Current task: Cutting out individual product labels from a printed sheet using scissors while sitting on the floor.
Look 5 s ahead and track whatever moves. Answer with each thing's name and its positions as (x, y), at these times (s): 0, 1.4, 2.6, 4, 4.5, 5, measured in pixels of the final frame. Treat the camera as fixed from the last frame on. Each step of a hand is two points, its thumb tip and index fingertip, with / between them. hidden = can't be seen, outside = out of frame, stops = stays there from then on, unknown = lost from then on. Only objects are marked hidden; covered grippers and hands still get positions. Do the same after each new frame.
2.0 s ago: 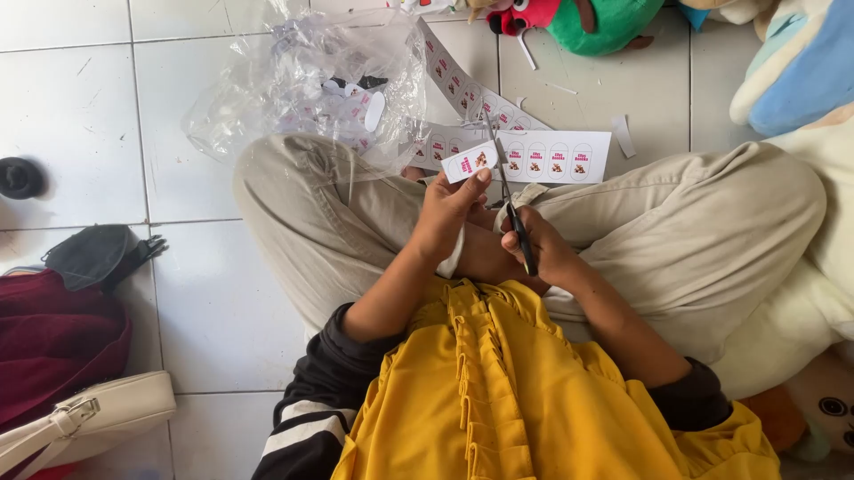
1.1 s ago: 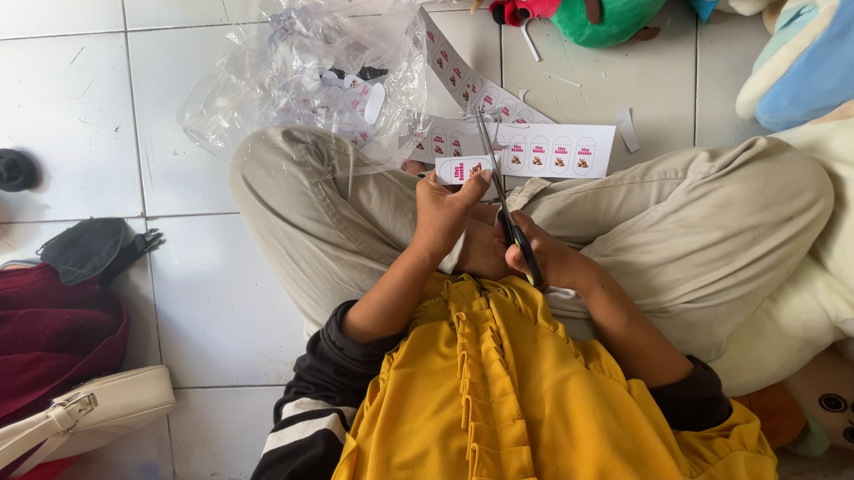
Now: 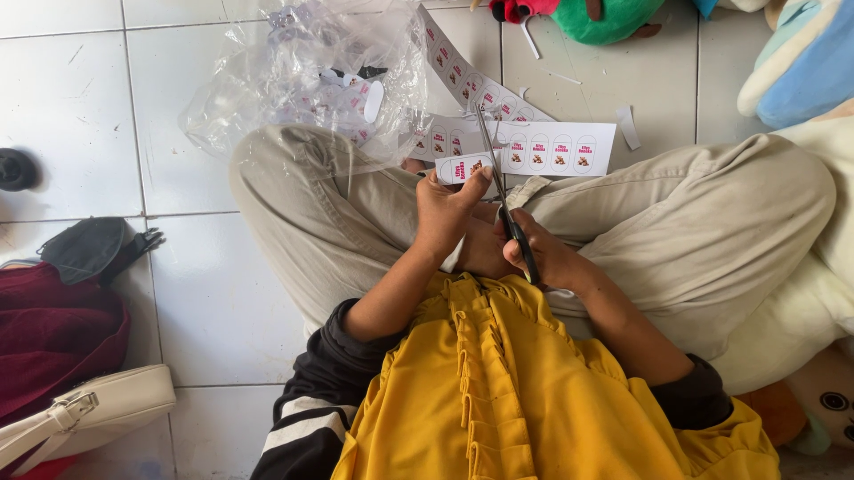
left hand: (492, 169)/(479, 174) (491, 172)/(477, 172) (480, 173)/(475, 180) (480, 172)/(475, 179) (479, 172)/(473, 181) (473, 175)/(466, 182)

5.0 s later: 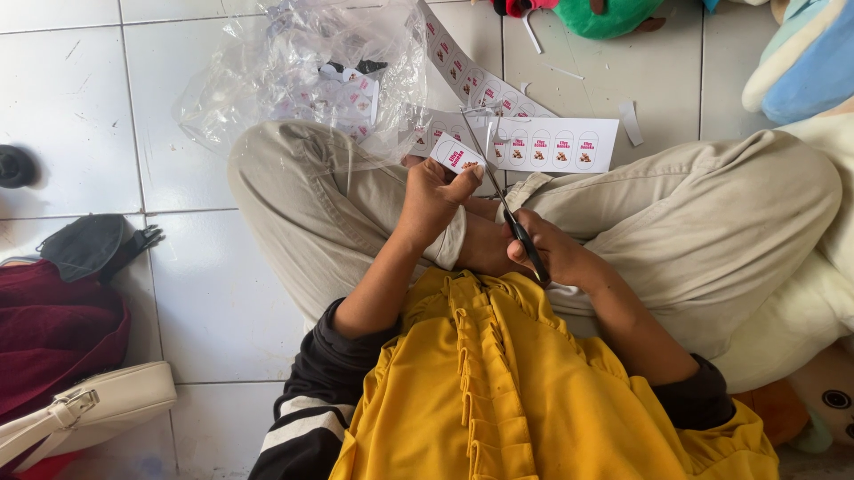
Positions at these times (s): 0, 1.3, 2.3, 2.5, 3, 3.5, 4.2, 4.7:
left hand: (474, 172)/(468, 179) (478, 179)/(474, 178) (485, 170)/(480, 170) (490, 167)/(485, 165) (483, 165)/(477, 172) (477, 167)/(473, 176) (480, 159)/(473, 180) (486, 163)/(482, 177)

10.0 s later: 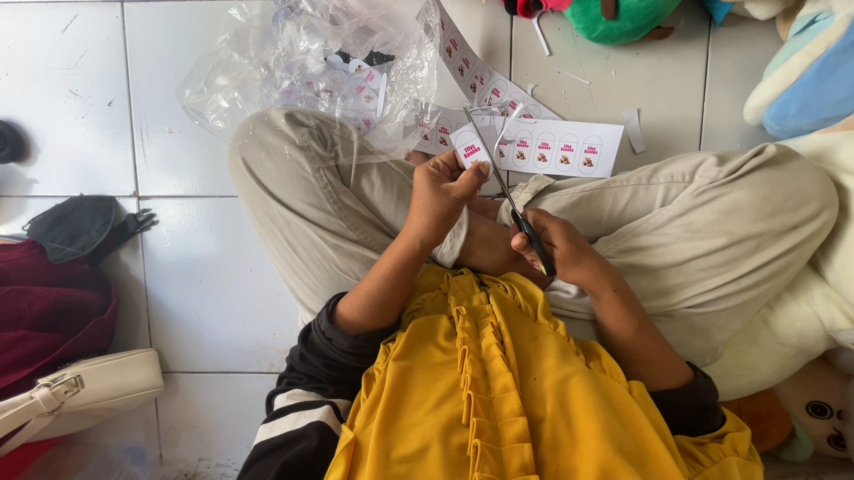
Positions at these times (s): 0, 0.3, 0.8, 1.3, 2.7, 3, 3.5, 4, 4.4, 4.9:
single white label with pink print: (471, 149) (471, 149) (470, 148) (474, 159) (489, 176) (488, 177) (487, 177) (485, 177) stops
right hand: (510, 235)/(524, 244) (510, 236)/(525, 245) (509, 235)/(523, 243) (506, 245)/(506, 247) (506, 245)/(505, 235) stops

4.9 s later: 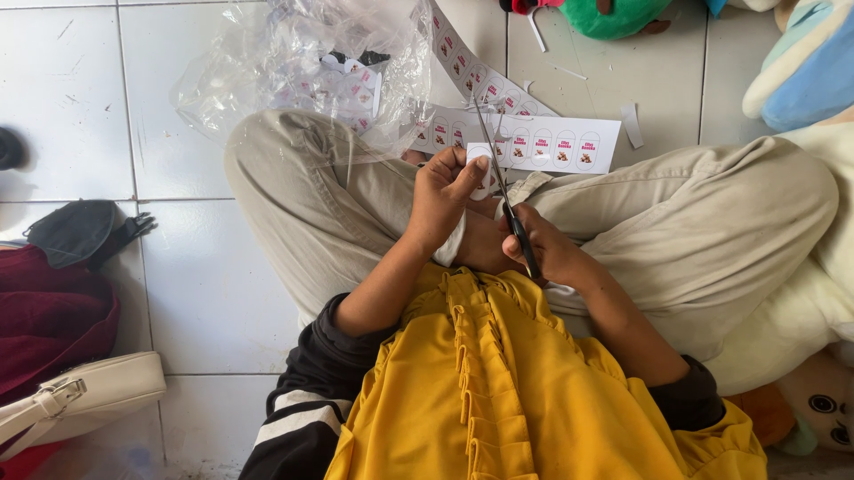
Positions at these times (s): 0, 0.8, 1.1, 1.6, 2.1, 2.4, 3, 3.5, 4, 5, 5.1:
right hand: (501, 240)/(505, 230) (500, 241)/(498, 233) (500, 241)/(499, 234) (503, 242)/(505, 236) (502, 240)/(506, 236) (507, 240)/(509, 238) (507, 247)/(510, 243) (507, 252)/(514, 249) (507, 254)/(516, 252) (499, 247)/(498, 237) (497, 246)/(498, 236)

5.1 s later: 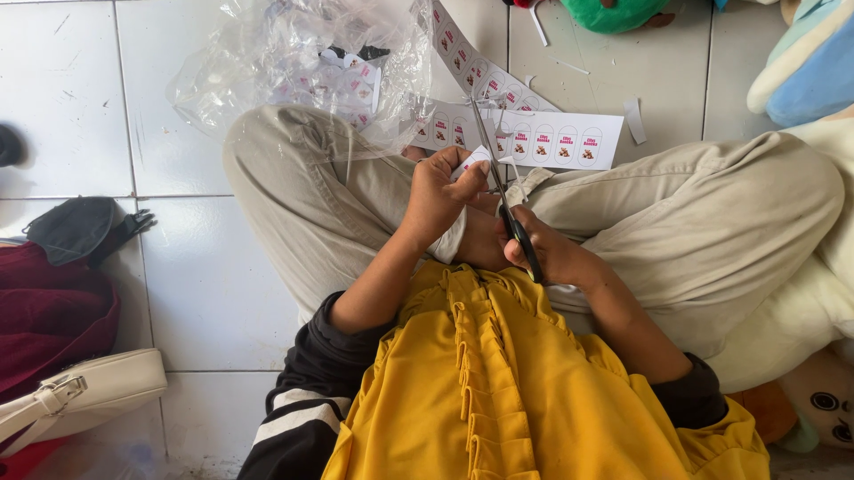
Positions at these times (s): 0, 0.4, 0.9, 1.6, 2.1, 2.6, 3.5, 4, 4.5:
right hand: (499, 244)/(499, 233) (501, 246)/(500, 233) (499, 249)/(503, 234) (502, 248)/(502, 239) (502, 249)/(504, 234) (504, 244)/(509, 230) (510, 248)/(518, 241) stops

